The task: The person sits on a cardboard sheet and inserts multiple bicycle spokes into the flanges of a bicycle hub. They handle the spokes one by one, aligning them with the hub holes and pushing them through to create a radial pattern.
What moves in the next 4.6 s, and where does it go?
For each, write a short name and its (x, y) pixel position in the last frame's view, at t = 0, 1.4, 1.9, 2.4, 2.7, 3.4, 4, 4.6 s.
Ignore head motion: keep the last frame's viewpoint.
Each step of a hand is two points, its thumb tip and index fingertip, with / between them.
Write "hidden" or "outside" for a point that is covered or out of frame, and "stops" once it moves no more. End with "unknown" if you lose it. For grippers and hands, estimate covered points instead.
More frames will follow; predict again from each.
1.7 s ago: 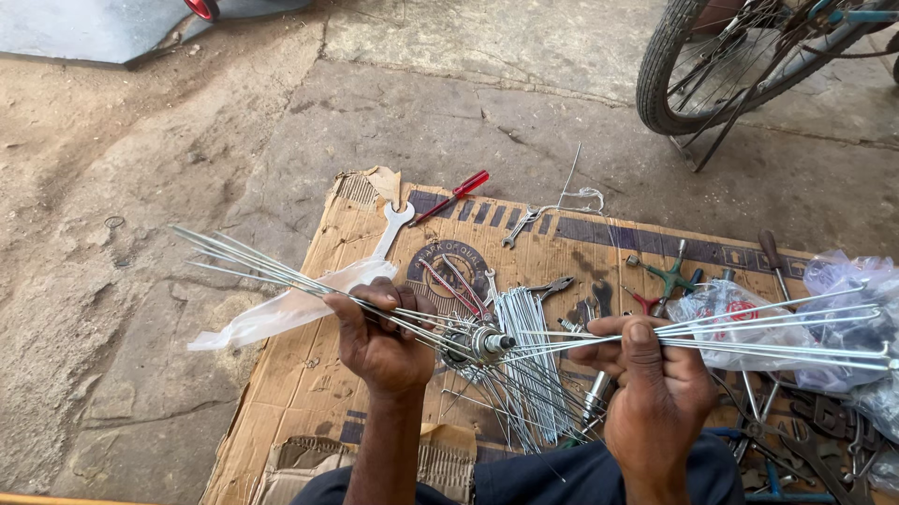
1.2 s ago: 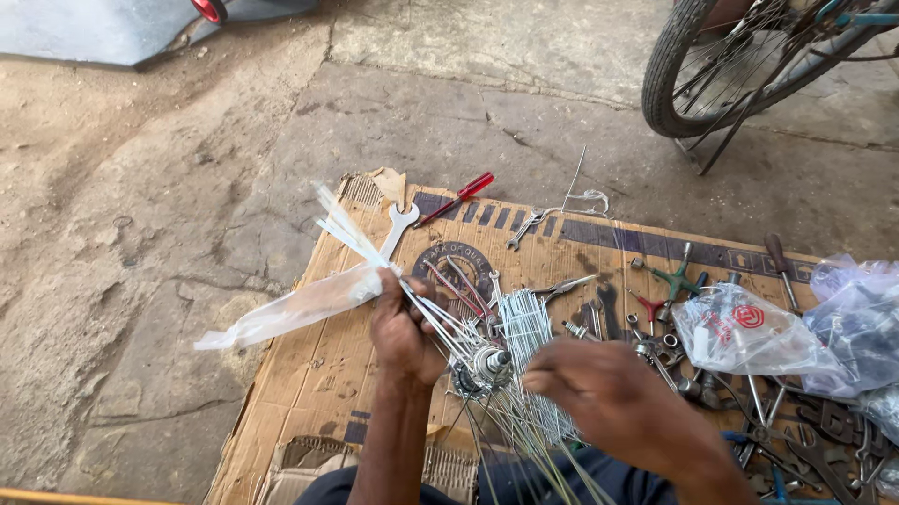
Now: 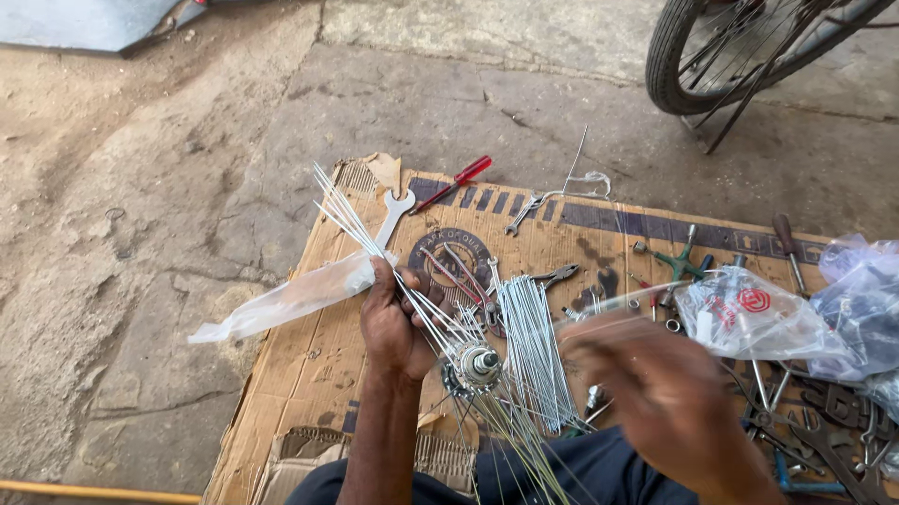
handful of silver spokes: (632, 309) (703, 368) (632, 296) (706, 391) (714, 394) (707, 373) (711, 377) (707, 370)
left hand: (369, 261)/(406, 287) (352, 270)/(400, 291) (345, 272)/(393, 292) (330, 283)/(387, 301) (332, 287)/(390, 306) stops
right hand: (585, 360)/(577, 336) (621, 369)/(603, 343) (565, 331)/(559, 300) (670, 385)/(650, 360) (656, 381)/(633, 356) (657, 364)/(640, 341) (668, 364)/(647, 342) (676, 359)/(658, 340)

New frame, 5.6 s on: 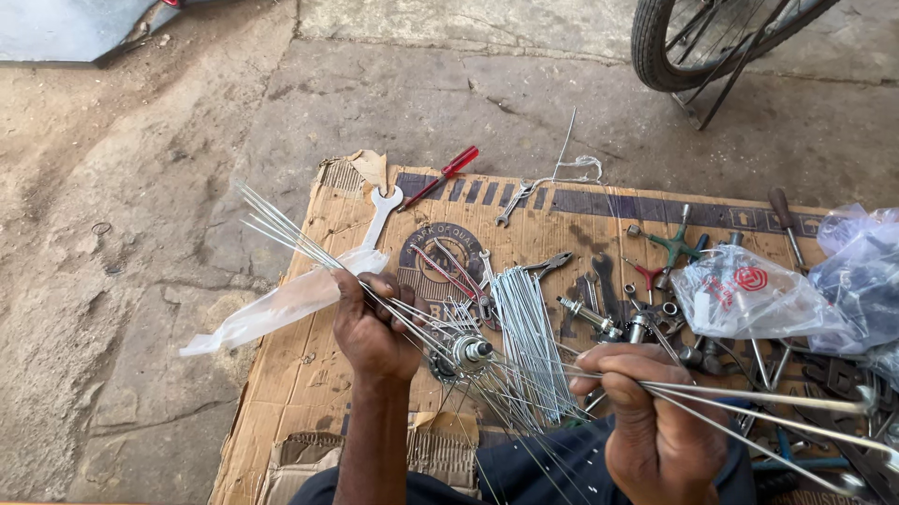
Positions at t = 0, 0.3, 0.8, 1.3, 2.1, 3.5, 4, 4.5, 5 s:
handful of silver spokes: (688, 393) (707, 392) (683, 337) (562, 415) (617, 413) (628, 344) (625, 329) (597, 315) hidden
left hand: (332, 278)/(379, 298) (328, 280)/(379, 301) (324, 283)/(377, 302) (315, 288)/(369, 304) (315, 287)/(374, 302) (315, 289)/(372, 301) (318, 285)/(375, 301) (322, 283)/(378, 301) (316, 288)/(376, 303)
right hand: (617, 380)/(608, 361) (650, 383)/(634, 364) (614, 339)/(596, 325) (541, 384)/(532, 369) (586, 411)/(560, 388) (580, 348)/(571, 334) (585, 338)/(575, 314) (653, 378)/(641, 299) (569, 338)/(548, 324)

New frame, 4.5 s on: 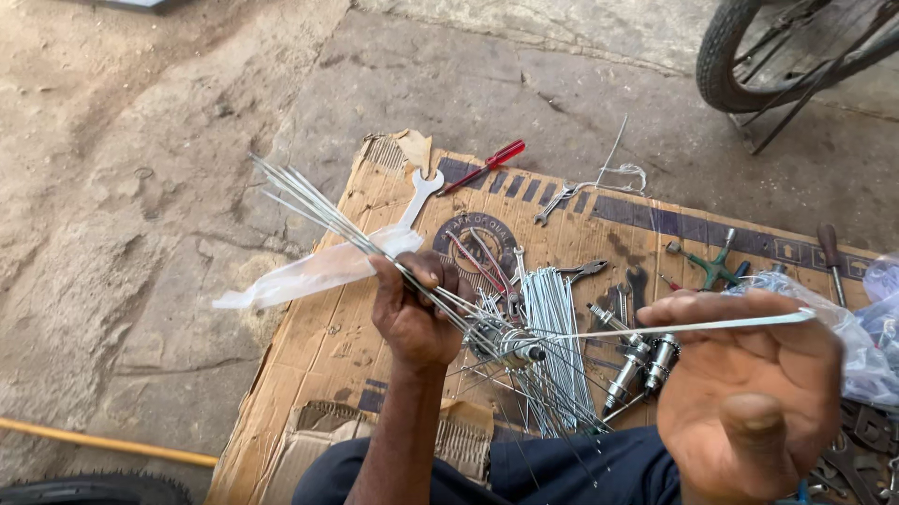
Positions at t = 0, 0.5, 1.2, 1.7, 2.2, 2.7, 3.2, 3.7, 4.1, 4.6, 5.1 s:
silver bicycle hub with spokes: (511, 345) (507, 347) (489, 363) (487, 361) (499, 352) (497, 355) (501, 357) (505, 360) (504, 360) (521, 388) (550, 383)
single silver spoke: hidden hidden (584, 346) (622, 322) (656, 434) (598, 432) (638, 426) (615, 424) (608, 435) hidden hidden
left hand: (370, 259)/(425, 284) (364, 263)/(423, 286) (357, 257)/(416, 293) (355, 259)/(413, 292) (354, 269)/(415, 294) (360, 267)/(420, 292) (359, 263)/(420, 292) (361, 265)/(422, 295) (361, 264)/(422, 294) (475, 246)/(490, 300) (599, 284)/(577, 329)
right hand: (736, 401)/(722, 318) (626, 347)/(600, 330) (579, 335)/(583, 342) (620, 320)/(622, 313) (704, 455)/(695, 426) (561, 402)/(558, 382) (647, 461)/(672, 417) (632, 435)/(630, 413) (576, 421)/(577, 393) (598, 328)/(558, 311) (608, 245)/(555, 258)

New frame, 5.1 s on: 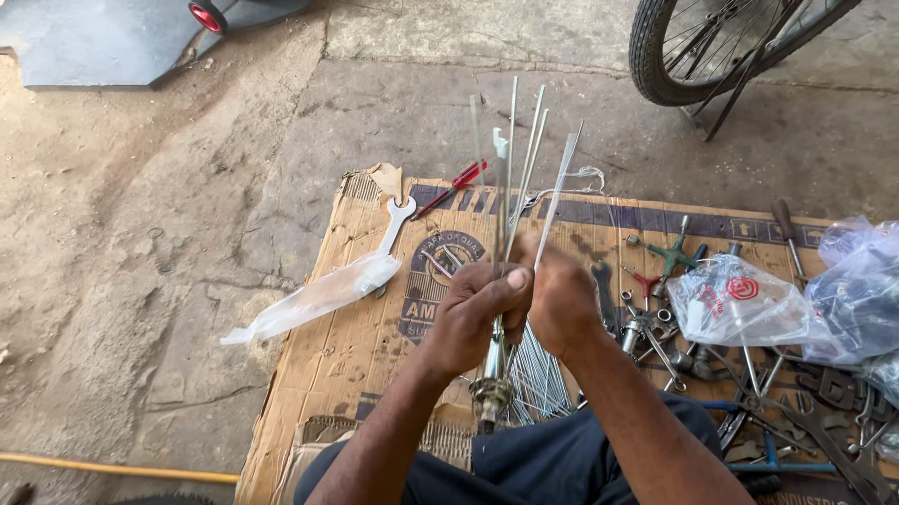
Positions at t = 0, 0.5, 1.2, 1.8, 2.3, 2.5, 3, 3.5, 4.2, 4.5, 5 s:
silver bicycle hub with spokes: (493, 368) (501, 381) (480, 388) (486, 368) (488, 366) (485, 367) (488, 366) (487, 370) (468, 374) stops
left hand: (513, 274)/(507, 316) (526, 313)/(512, 329) (484, 334)/(499, 295) (466, 334)/(511, 317) (511, 318)/(530, 304) (526, 306)/(542, 297) (495, 277)/(522, 271) (525, 278)/(538, 268) (520, 283)/(534, 282) (509, 302)/(531, 297) (529, 298)/(537, 291)
right hand: (541, 236)/(498, 253) (553, 285)/(545, 254) (510, 381)/(503, 370) (496, 374)/(502, 331) (522, 347)/(515, 326) (531, 342)/(523, 326) (530, 339)/(520, 315) (479, 347)/(492, 309) (491, 357)/(492, 342) (498, 361)/(507, 353) (500, 355)/(512, 347)

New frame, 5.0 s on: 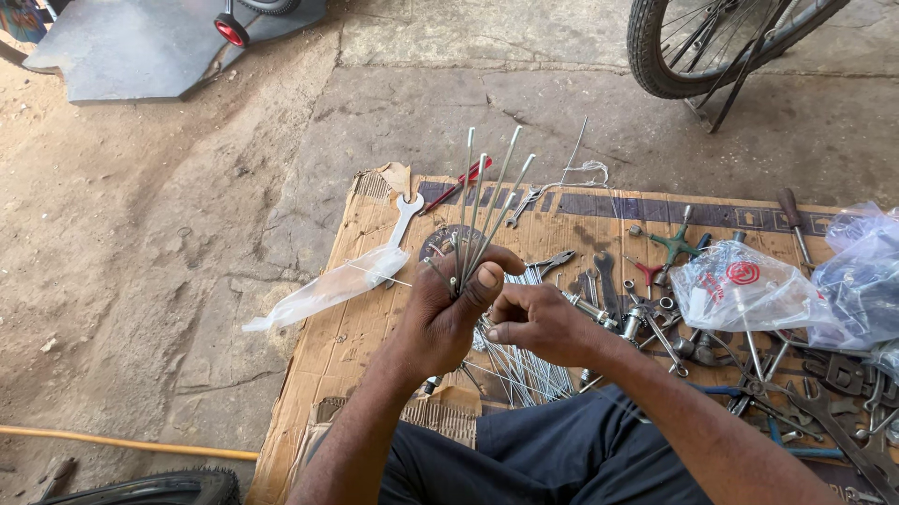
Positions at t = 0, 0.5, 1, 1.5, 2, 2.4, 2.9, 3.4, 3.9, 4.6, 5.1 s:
silver bicycle hub with spokes: (455, 344) (467, 345) (513, 326) (549, 316) (563, 296) (566, 294) (546, 319) (546, 297) (550, 278) (476, 308) (457, 327)
left hand: (495, 266)/(513, 266) (497, 252)/(514, 243) (497, 235)/(516, 205) (599, 281)/(558, 174) (528, 303)/(515, 306) (498, 280)/(488, 291) (599, 226)/(640, 219) (539, 337)/(524, 308) (501, 297)/(490, 310) (508, 282)/(500, 259) (477, 273)/(480, 246)
right hand: (492, 334)/(504, 327) (557, 267)/(563, 270) (515, 300)/(551, 260) (558, 267)/(551, 253) (607, 263)/(603, 232) (603, 259)/(598, 233) (559, 263)/(551, 246) (642, 216)/(597, 199) (573, 211)/(554, 191) (431, 273)/(439, 224) (446, 350)/(449, 320)

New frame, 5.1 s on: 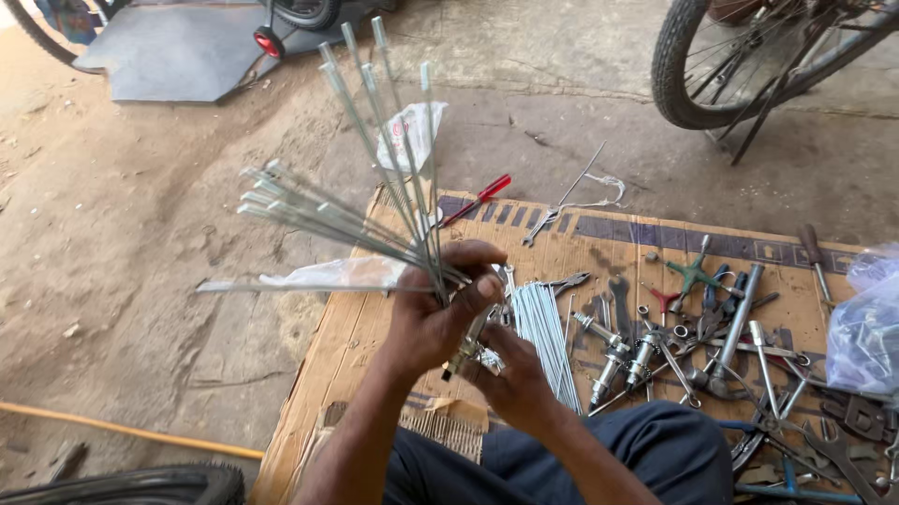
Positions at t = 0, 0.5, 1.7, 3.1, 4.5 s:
silver bicycle hub with spokes: (471, 337) (456, 328) (609, 333) outside outside
small bunch of loose silver spokes: hidden hidden hidden (488, 354) (524, 331)
left hand: (495, 283)/(498, 258) (481, 260)/(481, 241) (607, 350)/(597, 261) outside/(792, 501) (503, 311)/(494, 309)
right hand: (457, 359)/(462, 330) (492, 346)/(488, 330) (628, 263)/(604, 247) outside (558, 374)/(567, 367)

